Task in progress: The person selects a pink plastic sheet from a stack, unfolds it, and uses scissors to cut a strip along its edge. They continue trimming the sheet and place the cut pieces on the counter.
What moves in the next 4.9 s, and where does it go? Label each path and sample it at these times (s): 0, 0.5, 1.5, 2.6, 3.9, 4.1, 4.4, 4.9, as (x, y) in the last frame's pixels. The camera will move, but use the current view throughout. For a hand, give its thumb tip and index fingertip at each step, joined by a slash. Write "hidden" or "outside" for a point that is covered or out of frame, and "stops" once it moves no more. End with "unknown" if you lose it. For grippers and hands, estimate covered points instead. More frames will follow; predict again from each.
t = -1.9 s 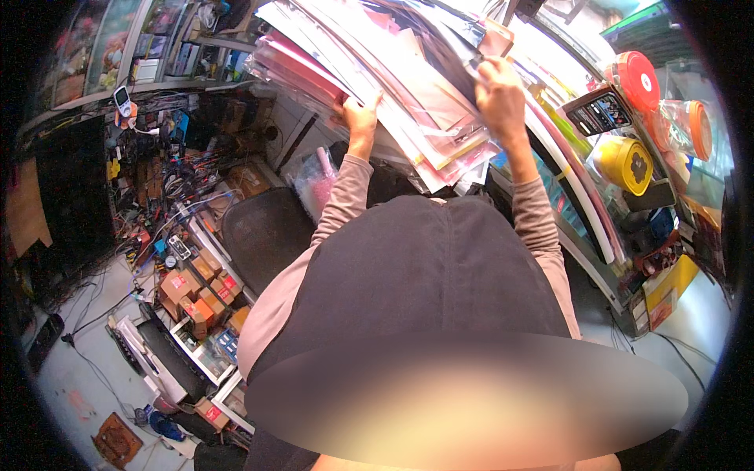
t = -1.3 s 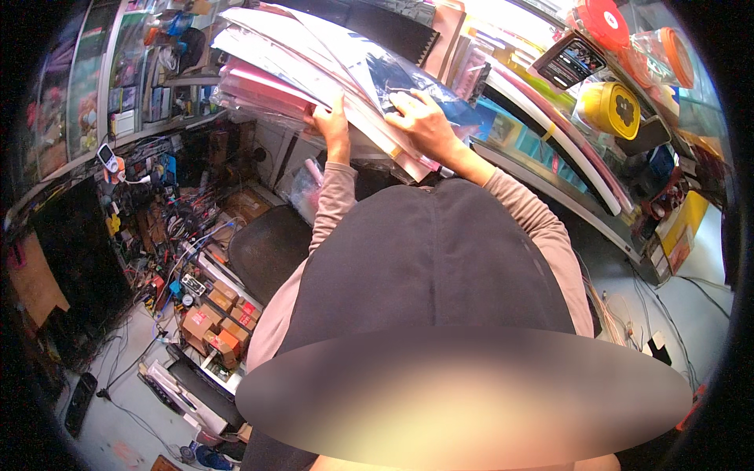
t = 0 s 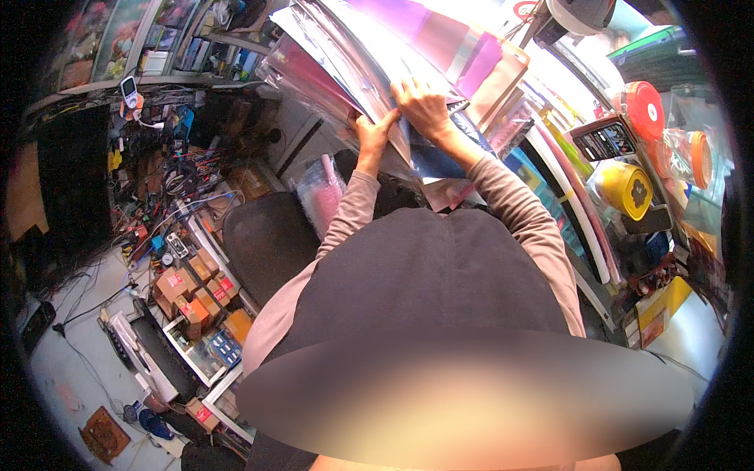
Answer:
left hand: (397, 110)/(391, 106) (390, 113)/(382, 107) (389, 118)/(385, 110) (387, 119)/(382, 112) (375, 105)/(372, 99) (381, 96)/(379, 97) (383, 96)/(380, 97) (384, 95)/(380, 92)
right hand: (401, 96)/(400, 87) (390, 100)/(393, 95) (483, 42)/(489, 42) (454, 79)/(459, 71) (389, 106)/(392, 98) (399, 111)/(400, 100) (407, 125)/(401, 104) (461, 73)/(460, 65)

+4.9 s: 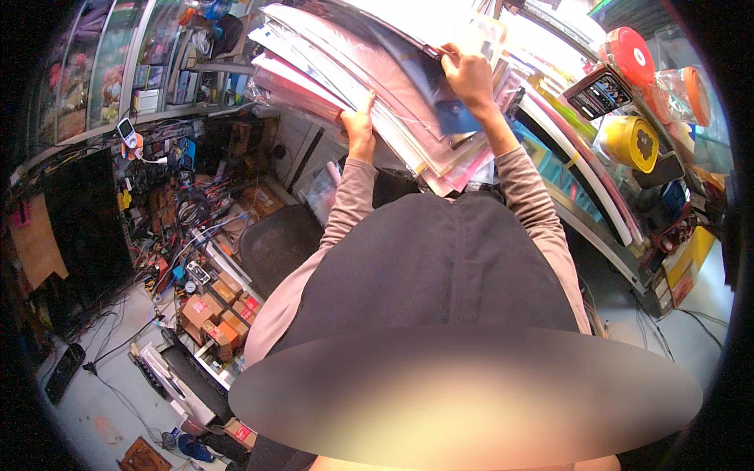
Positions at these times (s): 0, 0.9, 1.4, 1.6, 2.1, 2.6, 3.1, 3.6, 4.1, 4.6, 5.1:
stack of assorted plastic wrapping sheets: (379, 88) (381, 85) (389, 91) (392, 86) (398, 83) (392, 84) (387, 85) (385, 90) (391, 88) (396, 89) (388, 89)
navy plastic sheet with clear border: hidden hidden hidden hidden hidden hidden hidden hidden (390, 19) (370, 17) (373, 25)
left hand: (373, 92)/(369, 89) (360, 93)/(331, 91) (441, 38)/(459, 6) (438, 35)/(447, 13) (390, 61)/(397, 58) (385, 70)/(388, 68) (380, 69)/(390, 62) (372, 70)/(385, 59) (378, 69)/(390, 53) (379, 72)/(397, 65) (370, 81)/(387, 76)
right hand: (441, 54)/(439, 47) (453, 89)/(458, 75) (421, 120)/(422, 113) (426, 119)/(425, 109) (436, 103)/(439, 95) (483, 42)/(495, 37) (479, 43)/(503, 27) (463, 47)/(480, 36) (421, 60)/(417, 43) (491, 41)/(514, 31) (461, 44)/(465, 40)

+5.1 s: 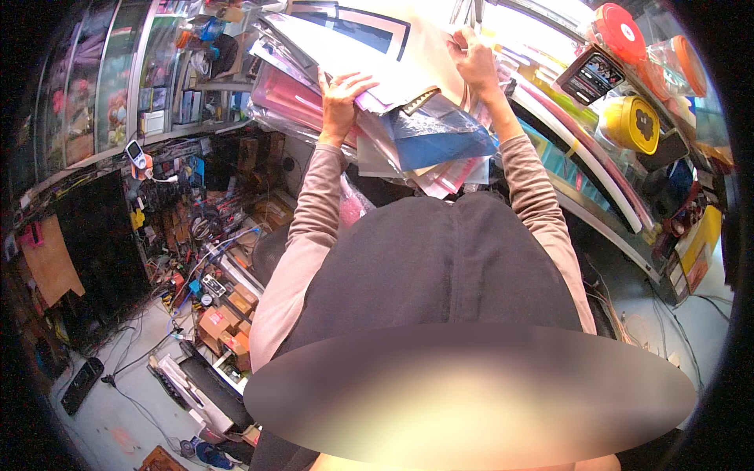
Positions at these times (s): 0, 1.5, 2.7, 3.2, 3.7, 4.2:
stack of assorted plastic wrapping sheets: (379, 94) (333, 82) (339, 112) (424, 127) (431, 128) (400, 120)
navy plastic sheet with clear border: (359, 33) (351, 29) outside (331, 98) (325, 96) (323, 111)
left hand: (363, 89)/(378, 81) (377, 114)/(381, 103) (360, 70)/(366, 50) (339, 136)/(336, 132) (345, 137)/(334, 131) (348, 141)/(329, 135)
right hand: (448, 42)/(451, 37) (325, 11)/(324, 8) outside (332, 40)/(349, 37) (356, 19)/(358, 15) (328, 35)/(311, 28)

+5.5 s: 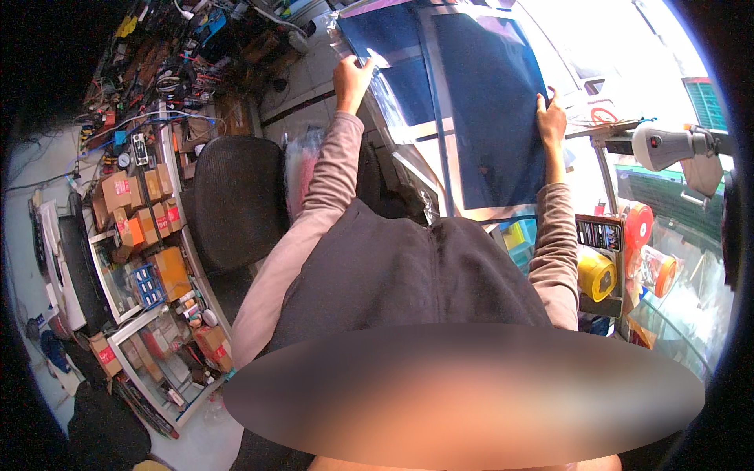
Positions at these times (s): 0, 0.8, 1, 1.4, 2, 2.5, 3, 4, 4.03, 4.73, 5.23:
navy plastic sheet with clear border: (401, 65) (401, 57) (476, 88) (492, 115) (494, 128) (455, 102) (481, 109) (475, 94) (472, 93) (409, 94) (390, 89)
navy plastic sheet with clear border: (489, 106) (529, 157) (527, 203) (517, 208) (517, 208) (587, 163) (517, 143) (487, 199) (485, 197) (514, 132) (502, 127)
left hand: (374, 56)/(363, 63) (332, 7)/(330, 11) (415, 49)/(412, 45) (451, 95)/(441, 92) (469, 101)/(467, 101) (405, 47)/(416, 36) (526, 10)/(531, 4) (440, 90)/(424, 56) (430, 89)/(414, 63) (348, 95)/(352, 94) (333, 84)/(332, 91)
right hand: (539, 95)/(550, 87) (538, 95)/(549, 87) (545, 91)/(545, 91) (553, 92)/(542, 101) (468, 122)/(476, 84) (631, 134)/(632, 121) (521, 185)/(522, 188) (528, 194)/(526, 189) (528, 193)/(526, 187) (442, 207)/(458, 179) (468, 183)/(469, 180)

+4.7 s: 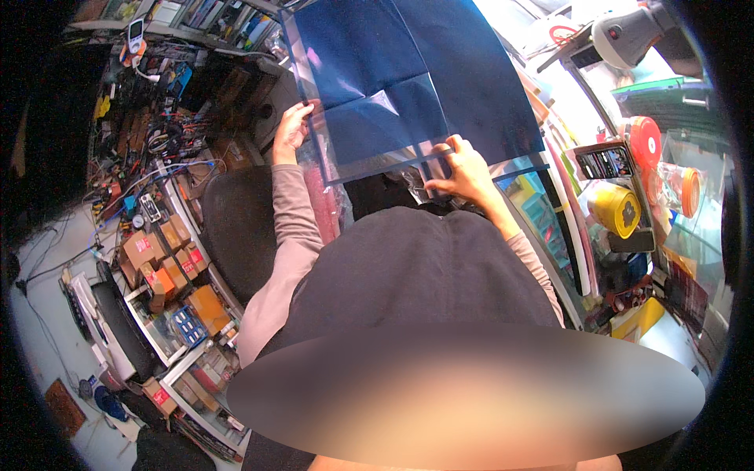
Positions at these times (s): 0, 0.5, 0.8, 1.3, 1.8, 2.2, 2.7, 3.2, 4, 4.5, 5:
navy plastic sheet with clear border: (365, 82) (351, 83) (329, 90) (311, 85) (321, 79) (322, 82) (315, 79) (342, 93) (419, 69) (414, 86) (426, 83)
navy plastic sheet with clear border: (477, 82) (461, 82) (451, 78) (443, 79) (442, 92) (444, 83) (432, 84) (454, 94) (457, 89) (452, 78) (447, 73)
left hand: (313, 103)/(317, 100) (296, 98)/(299, 104) (277, 107)/(279, 106) (275, 111)/(275, 109) (284, 110)/(283, 107) (284, 110)/(285, 108) (283, 109)/(283, 107) (293, 106)/(292, 104) (392, 97)/(389, 97) (393, 95)/(389, 84) (373, 61)/(375, 59)
right hand: (431, 180)/(438, 148) (450, 149)/(451, 145) (461, 133)/(462, 136) (442, 145)/(464, 146) (433, 130)/(450, 136) (416, 153)/(425, 144) (428, 124)/(451, 132) (547, 74)/(549, 89) (495, 91)/(514, 100) (514, 66)/(525, 61) (510, 52)/(510, 50)

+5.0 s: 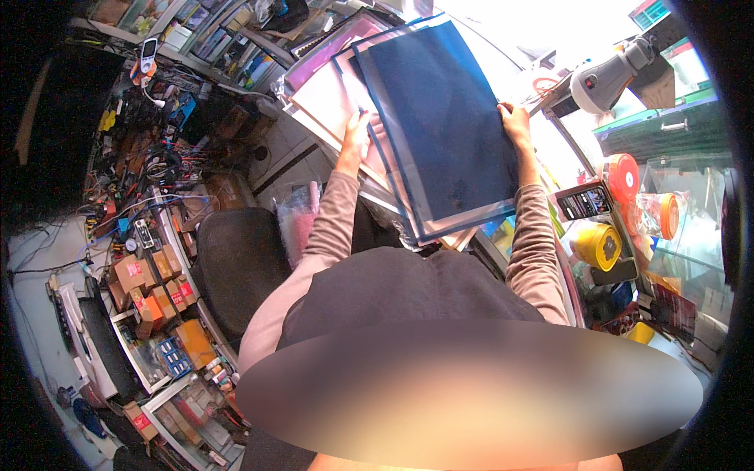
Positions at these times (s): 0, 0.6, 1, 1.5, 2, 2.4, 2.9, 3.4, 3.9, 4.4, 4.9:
stack of assorted plastic wrapping sheets: (328, 100) (328, 100) (328, 100) (328, 100) (328, 100) (453, 130) (469, 116) (461, 101) (458, 98) (455, 107) (439, 116)
navy plastic sheet with clear border: (418, 135) (431, 132) (435, 140) (442, 137) (423, 145) (369, 154) (377, 135) (381, 136) (378, 132) (370, 132) (336, 120)
navy plastic sheet with clear border: (438, 127) (442, 128) (444, 135) (447, 131) (429, 141) (376, 152) (384, 136) (388, 137) (385, 134) (376, 134) (343, 121)
left hand: (370, 113)/(372, 111) (396, 106)/(390, 104) (391, 101)/(385, 100) (398, 115)/(391, 107) (390, 141)/(388, 139) (331, 153)/(330, 153) (342, 155)/(340, 156) (350, 155)/(337, 154) (347, 152)/(351, 157) (341, 150)/(345, 156) (340, 156)/(343, 161)
right hand: (496, 104)/(496, 102) (480, 96)/(487, 93) (468, 107)/(473, 102) (484, 107)/(481, 103) (452, 109)/(468, 93) (449, 140)/(450, 133) (470, 148)/(473, 138) (469, 129)/(488, 109) (449, 124)/(453, 115) (443, 100)/(446, 97) (408, 125)/(414, 120)

